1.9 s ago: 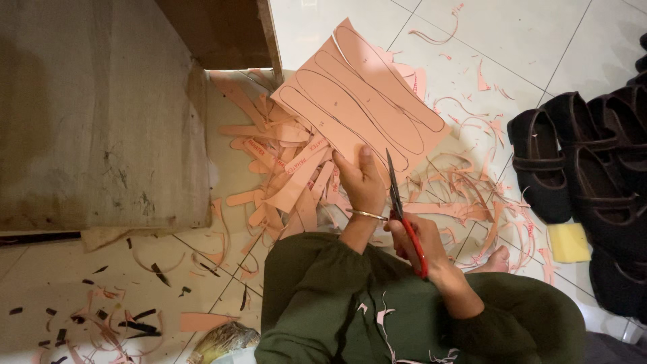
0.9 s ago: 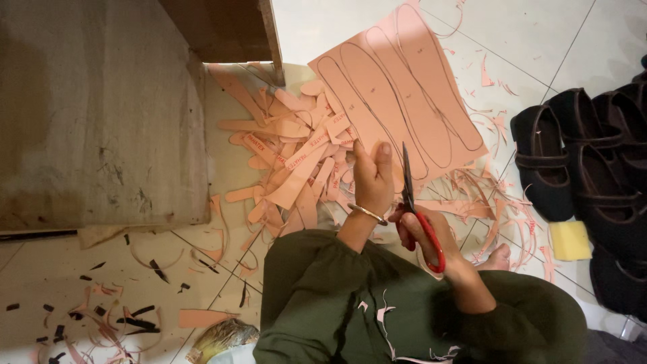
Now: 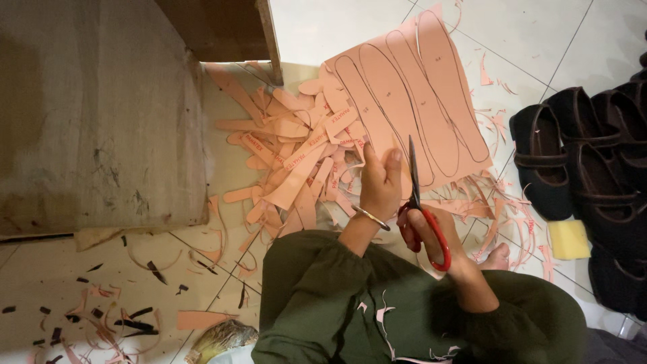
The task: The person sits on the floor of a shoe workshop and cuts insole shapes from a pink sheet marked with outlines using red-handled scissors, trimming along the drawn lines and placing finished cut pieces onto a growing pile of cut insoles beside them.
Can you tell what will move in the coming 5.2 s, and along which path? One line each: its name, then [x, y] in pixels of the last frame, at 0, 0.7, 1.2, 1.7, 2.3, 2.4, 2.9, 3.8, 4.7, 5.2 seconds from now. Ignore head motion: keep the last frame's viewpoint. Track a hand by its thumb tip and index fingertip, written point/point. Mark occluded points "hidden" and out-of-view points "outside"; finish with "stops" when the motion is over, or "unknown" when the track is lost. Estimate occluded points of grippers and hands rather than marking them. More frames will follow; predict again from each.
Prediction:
red-handled scissors: [417, 202] [413, 210] [431, 215] [476, 209] [476, 209] [476, 209] [439, 210] [478, 223] [448, 197] [415, 191]
pink sheet with insole outlines: [406, 108] [419, 152] [419, 152] [419, 152] [419, 152] [419, 152] [419, 152] [430, 146] [412, 102] [418, 100]
left hand: [398, 151]/[381, 144] [384, 154]/[355, 129] [375, 148]/[352, 121] [393, 228]/[374, 191] [372, 287]/[354, 268] [363, 189]/[353, 177] [382, 162]/[379, 148] [410, 171]/[404, 172] [388, 163]/[380, 155] [388, 155]/[384, 158]
right hand: [414, 211]/[403, 226] [394, 218]/[418, 240] [415, 217]/[441, 193] [398, 292]/[361, 238] [322, 340]/[300, 286] [344, 312]/[322, 263] [433, 233]/[445, 215] [439, 210]/[442, 206] [403, 203]/[402, 191] [399, 196]/[402, 187]

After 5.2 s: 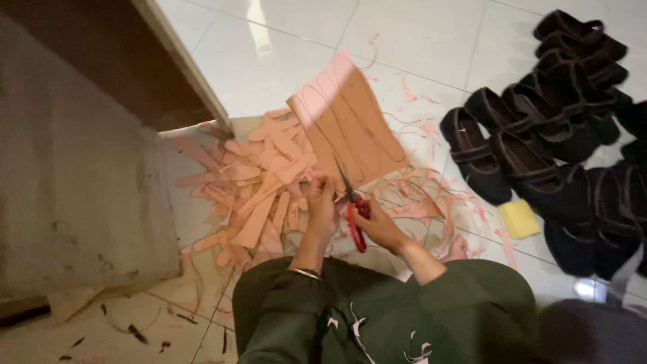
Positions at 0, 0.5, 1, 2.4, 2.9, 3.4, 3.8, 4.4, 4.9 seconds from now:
red-handled scissors: [352, 202] [345, 209] [404, 206] [376, 213] [364, 205] [348, 212] [343, 213] [351, 215] [356, 215]
pink sheet with insole outlines: [346, 126] [312, 129] [286, 132] [311, 128] [339, 129] [318, 139] [305, 139] [308, 136] [314, 137]
left hand: [332, 177]/[329, 180] [321, 170]/[317, 167] [297, 163]/[294, 155] [323, 164]/[321, 174] [344, 174]/[341, 179] [325, 172]/[326, 181] stops
right hand: [348, 211]/[352, 202] [349, 227]/[346, 225] [407, 227]/[394, 200] [391, 211]/[379, 237] [378, 207]/[365, 225] [362, 224]/[353, 233] [360, 222]/[351, 234] [360, 222]/[364, 239] [360, 225]/[366, 234]

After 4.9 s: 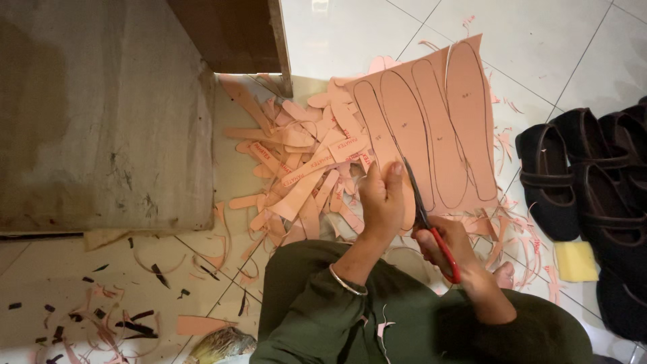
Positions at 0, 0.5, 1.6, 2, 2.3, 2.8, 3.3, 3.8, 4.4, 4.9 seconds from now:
red-handled scissors: [424, 221] [424, 222] [446, 229] [454, 232] [456, 232] [442, 230] [452, 233] stops
pink sheet with insole outlines: [426, 127] [425, 132] [407, 144] [413, 144] [421, 143] [414, 141] [424, 158] [432, 151] [437, 149] [438, 152]
left hand: [399, 165]/[394, 176] [401, 167]/[394, 177] [388, 158]/[381, 167] [392, 162]/[384, 179] [398, 162]/[387, 183] [394, 163]/[385, 178] [395, 165]/[383, 183] [393, 161]/[387, 174] stops
right hand: [418, 230]/[417, 240] [417, 230]/[420, 244] [455, 234]/[433, 252] [470, 233]/[444, 263] [474, 231]/[464, 269] [456, 232]/[431, 259] [465, 234]/[444, 258] [462, 231]/[441, 259] [463, 229]/[437, 259] [467, 234]/[443, 260]

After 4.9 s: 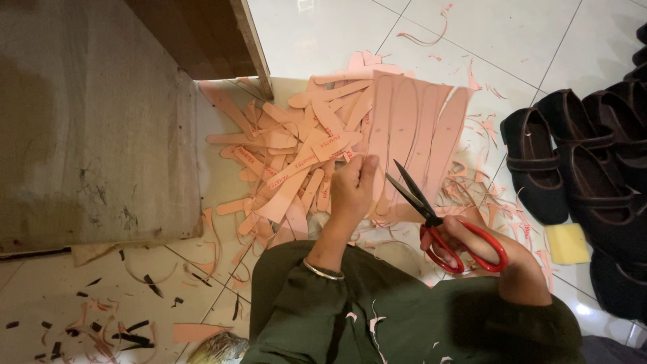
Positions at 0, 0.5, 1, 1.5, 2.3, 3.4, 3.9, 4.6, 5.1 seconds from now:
red-handled scissors: [433, 220] [432, 219] [434, 223] [428, 221] [411, 209] [403, 215] [402, 215] [400, 217] [395, 219]
pink sheet with insole outlines: [414, 145] [409, 149] [388, 148] [393, 138] [422, 148] [408, 152] [410, 152] [402, 159] [395, 158]
left hand: [375, 158]/[368, 173] [366, 158]/[367, 178] [358, 156]/[360, 165] [369, 160]/[368, 174] [386, 172]/[380, 192] [376, 167]/[371, 189] [376, 167]/[372, 188] [370, 153]/[366, 166] [362, 158]/[358, 169]
right hand: [449, 224]/[427, 252] [451, 221]/[422, 247] [449, 223]/[424, 252] [447, 218]/[418, 248] [421, 212]/[405, 242] [420, 219]/[398, 241] [415, 223]/[402, 247] [412, 217]/[393, 243] [407, 224]/[402, 253]

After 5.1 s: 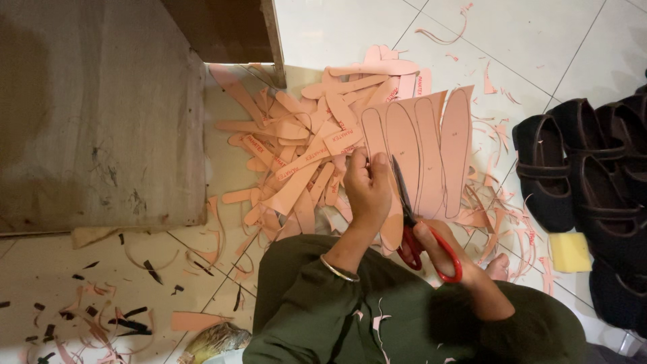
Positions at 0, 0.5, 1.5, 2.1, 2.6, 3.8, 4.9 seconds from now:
red-handled scissors: [409, 218] [408, 221] [417, 213] [423, 209] stops
pink sheet with insole outlines: [414, 157] [414, 160] [426, 168] [440, 177] [443, 177] [447, 186] [439, 185]
left hand: [381, 154]/[375, 166] [381, 153]/[377, 165] [396, 162]/[387, 174] [406, 171]/[397, 182] [409, 172]/[398, 186] [411, 173]/[406, 191] [408, 174]/[404, 192]
right hand: [423, 224]/[413, 254] [417, 227]/[408, 252] [415, 219]/[416, 241] [425, 216]/[405, 236] [423, 215]/[416, 237] [424, 217]/[415, 243] [426, 216]/[417, 236]

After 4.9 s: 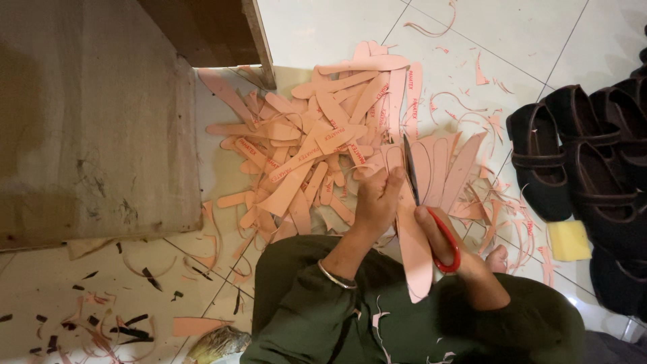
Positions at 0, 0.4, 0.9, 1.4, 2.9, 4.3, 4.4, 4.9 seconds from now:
red-handled scissors: [419, 202] [422, 202] [421, 201] [425, 199] [506, 158] [558, 172] [557, 173] [545, 168]
pink insole strip: hidden hidden hidden hidden [403, 176] [448, 200] [446, 199] [440, 206]
left hand: [399, 170]/[396, 189] [411, 176]/[405, 194] [409, 176]/[406, 194] [413, 178]/[408, 197] [362, 154]/[362, 157] [396, 197]/[381, 199] [410, 194]/[398, 203] [402, 194]/[403, 206]
right hand: [420, 211]/[412, 231] [423, 208]/[405, 226] [419, 205]/[405, 230] [426, 198]/[402, 227] [482, 164]/[467, 177] [533, 161]/[522, 162] [532, 161]/[522, 163] [520, 162]/[507, 167]

